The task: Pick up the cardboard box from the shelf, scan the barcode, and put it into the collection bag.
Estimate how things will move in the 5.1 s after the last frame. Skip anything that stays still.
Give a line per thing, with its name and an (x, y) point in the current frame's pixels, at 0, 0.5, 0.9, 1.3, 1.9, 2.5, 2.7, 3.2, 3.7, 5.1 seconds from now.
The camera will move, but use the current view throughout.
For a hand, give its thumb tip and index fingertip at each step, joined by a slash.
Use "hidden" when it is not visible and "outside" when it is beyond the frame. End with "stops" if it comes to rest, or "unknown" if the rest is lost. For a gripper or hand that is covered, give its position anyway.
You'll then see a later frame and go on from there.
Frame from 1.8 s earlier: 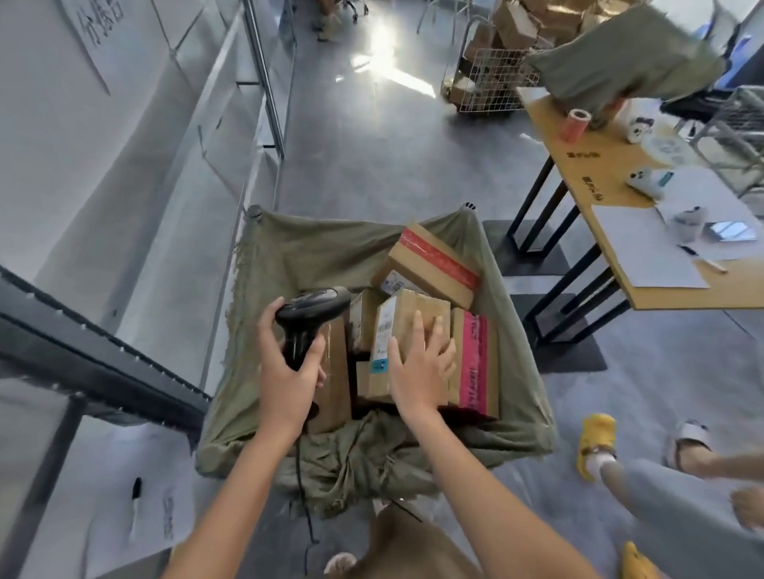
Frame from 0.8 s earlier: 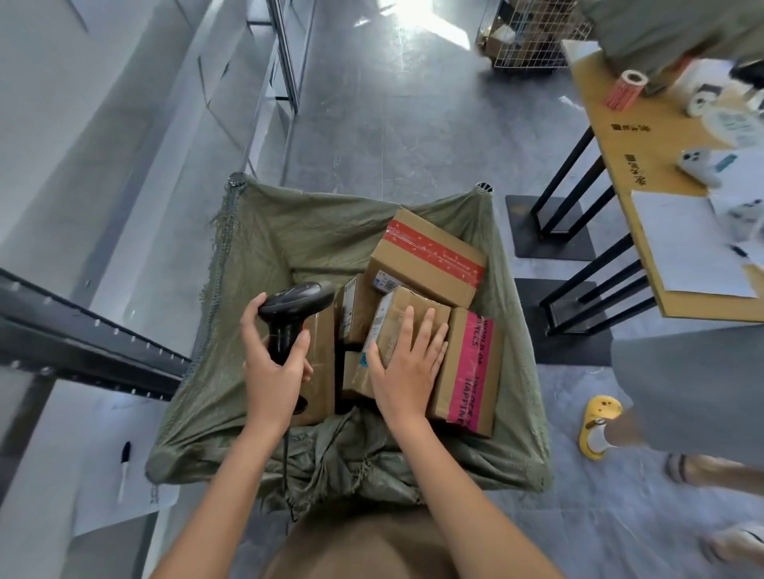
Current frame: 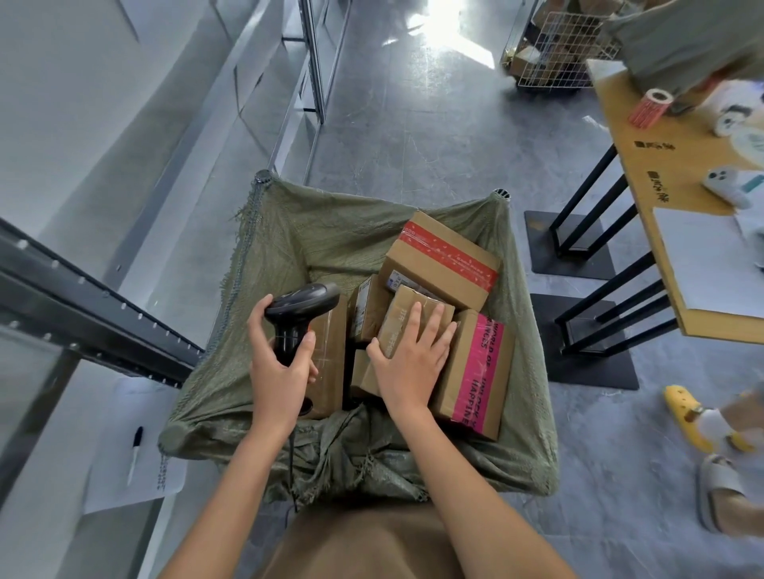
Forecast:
black barcode scanner: (296, 314) (297, 318) (298, 328) (289, 341) (290, 344) (276, 350) (269, 354) (226, 372) outside hidden
small cardboard box with white and teal label: (406, 337) (395, 348) (389, 367) (385, 396) (389, 389) (383, 378) (381, 376) (377, 376) (377, 376) hidden
left hand: (310, 333)/(274, 295) (307, 337)/(272, 300) (309, 346)/(275, 307) (300, 360)/(268, 320) (301, 365)/(270, 322) (290, 370)/(256, 327) (284, 374)/(249, 330) (247, 390)/(199, 348) outside unknown
right hand: (372, 342)/(420, 308) (366, 353)/(409, 315) (362, 365)/(404, 330) (362, 388)/(409, 360) (363, 385)/(419, 360) (348, 381)/(410, 354) (345, 375)/(408, 350) (321, 379)/(379, 341) (140, 454)/(168, 373) unknown

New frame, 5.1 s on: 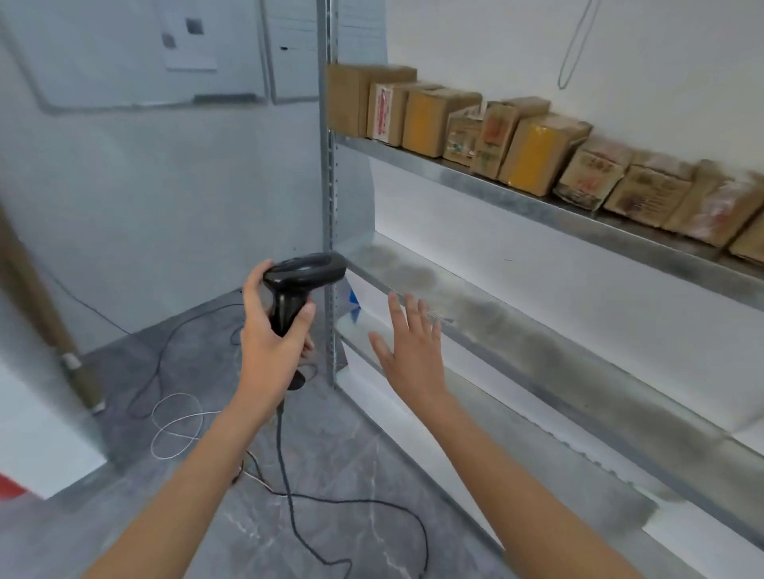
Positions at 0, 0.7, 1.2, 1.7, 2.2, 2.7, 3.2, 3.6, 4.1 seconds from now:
black barcode scanner: (297, 284) (290, 98) (296, 53) (303, 66) (294, 81) (288, 101) (294, 141) (285, 135) (288, 130)
plain cardboard box with white and blue label: (364, 98) (364, 98) (364, 98) (356, 83) (357, 94) (349, 111) (328, 158) (333, 169) (348, 168)
left hand: (307, 304)/(274, 260) (298, 113)/(274, 80) (305, 66)/(283, 40) (308, 75)/(292, 57) (300, 89)/(286, 73) (293, 109)/(281, 93) (296, 146)/(291, 135) (287, 142)/(282, 128) (291, 143)/(281, 120)
right hand: (374, 328)/(395, 290) (335, 134)/(355, 104) (327, 76)/(346, 45) (313, 69)/(335, 79) (302, 87)/(344, 63) (297, 102)/(335, 79) (279, 151)/(315, 132) (299, 160)/(330, 146) (297, 161)/(343, 145)

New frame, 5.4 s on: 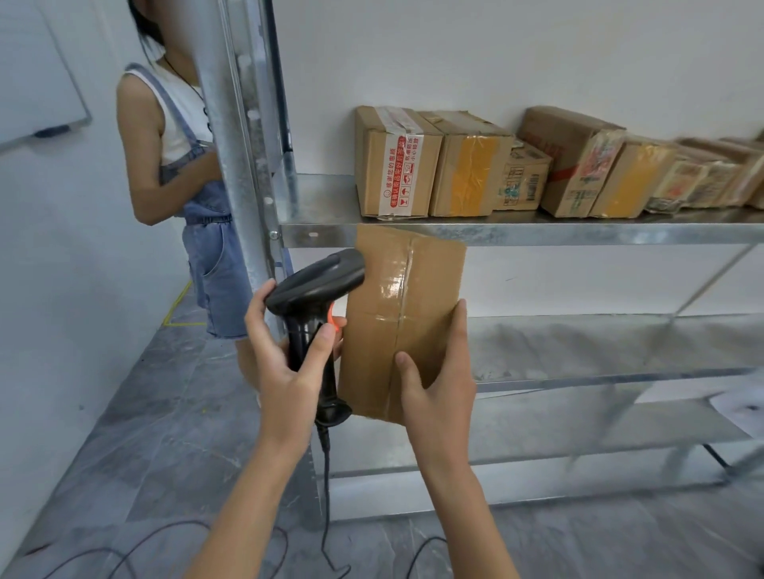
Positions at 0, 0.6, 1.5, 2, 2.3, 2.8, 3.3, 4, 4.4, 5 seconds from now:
black barcode scanner: (309, 298) (334, 319) (335, 419) (324, 426) (330, 427) (482, 411) outside outside outside outside
plain cardboard box with white and blue label: (400, 322) (405, 361) (424, 394) (421, 400) (430, 408) (615, 436) outside outside outside outside
left hand: (330, 324)/(282, 282) (350, 347)/(307, 298) (340, 454)/(314, 396) (336, 453)/(305, 402) (339, 464)/(312, 406) (484, 447)/(473, 391) outside outside outside outside
right hand: (401, 354)/(459, 300) (381, 373)/(428, 311) (442, 413)/(487, 364) (445, 419)/(487, 371) (452, 429)/(493, 383) (606, 467)/(657, 437) outside outside outside outside

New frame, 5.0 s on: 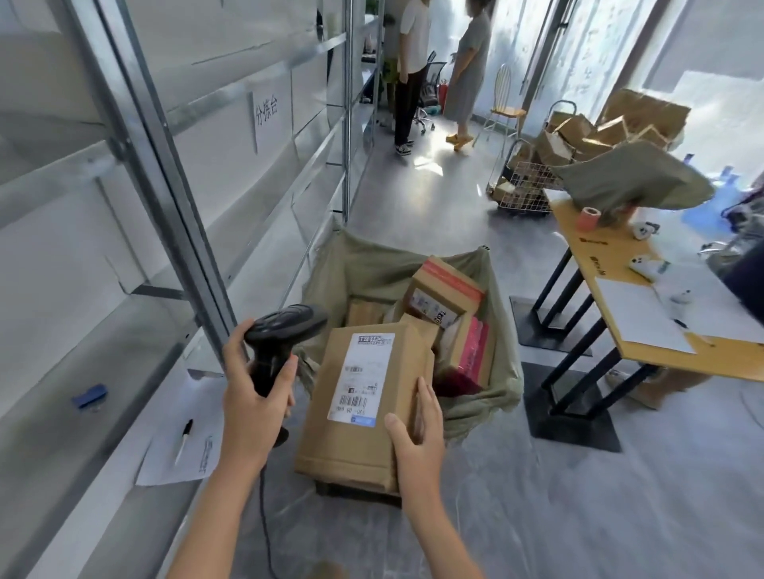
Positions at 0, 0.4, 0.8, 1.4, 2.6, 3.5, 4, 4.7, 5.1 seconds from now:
black barcode scanner: (279, 339) (313, 268) (313, 240) (319, 248) (231, 469) hidden hidden hidden hidden
plain cardboard box with white and blue label: (366, 404) (366, 269) (385, 263) (380, 266) (424, 282) hidden hidden hidden hidden
left hand: (291, 360)/(259, 320) (320, 282)/(300, 250) (319, 256)/(303, 225) (324, 263)/(308, 233) (250, 482)/(208, 459) unknown
right hand: (383, 417)/(417, 375) (375, 279)/(402, 260) (376, 267)/(404, 257) (376, 269)/(400, 265) (307, 412)/(285, 363) unknown

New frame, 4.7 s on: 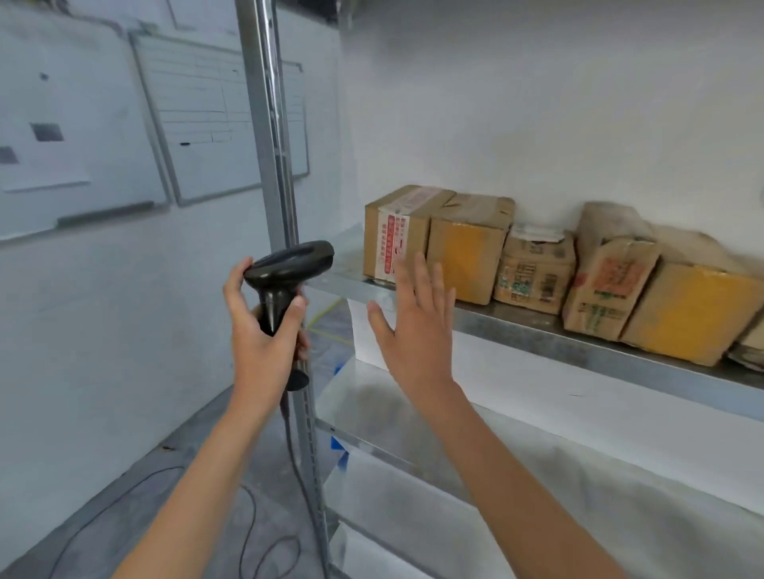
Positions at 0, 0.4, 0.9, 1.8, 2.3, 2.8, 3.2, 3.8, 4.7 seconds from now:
black barcode scanner: (283, 277) (299, 227) (294, 230) (282, 250) (269, 270) (274, 287) (273, 291) (281, 285) (270, 397)
cardboard box with red-printed white tape: (402, 233) (400, 238) (395, 208) (353, 260) (347, 279) (353, 292) (334, 326) (360, 316) (380, 443)
left hand: (297, 299)/(256, 258) (308, 246)/(281, 210) (303, 250)/(277, 216) (294, 255)/(271, 236) (279, 282)/(254, 259) (280, 306)/(257, 275) (279, 307)/(262, 280) (285, 303)/(272, 271) (271, 423)/(263, 377)
right hand: (373, 297)/(404, 250) (352, 214)/(388, 172) (356, 232)/(381, 211) (313, 305)/(339, 262) (331, 327)/(368, 281) (293, 312)/(387, 300) (280, 353)/(347, 310) (307, 325)/(383, 307) (366, 467)/(422, 444)

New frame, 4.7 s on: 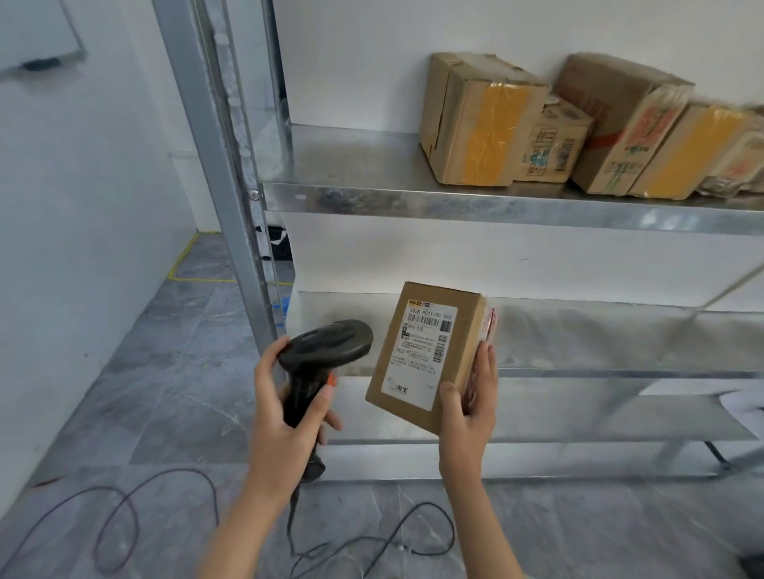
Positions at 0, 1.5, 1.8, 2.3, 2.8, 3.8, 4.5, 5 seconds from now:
black barcode scanner: (318, 358) (317, 370) (304, 367) (297, 368) (321, 358) (360, 354) (745, 377) outside
cardboard box with red-printed white tape: (432, 356) (421, 366) (418, 363) (413, 363) (403, 352) (435, 377) outside outside
left hand: (333, 386)/(294, 338) (329, 400)/(294, 349) (315, 396)/(286, 350) (310, 398)/(276, 349) (307, 386)/(309, 320) (350, 386)/(343, 324) (730, 414)/(749, 359) outside
right hand: (446, 383)/(483, 340) (428, 396)/(464, 346) (424, 394)/(461, 344) (419, 392)/(456, 344) (429, 373)/(443, 313) (457, 398)/(477, 343) outside outside

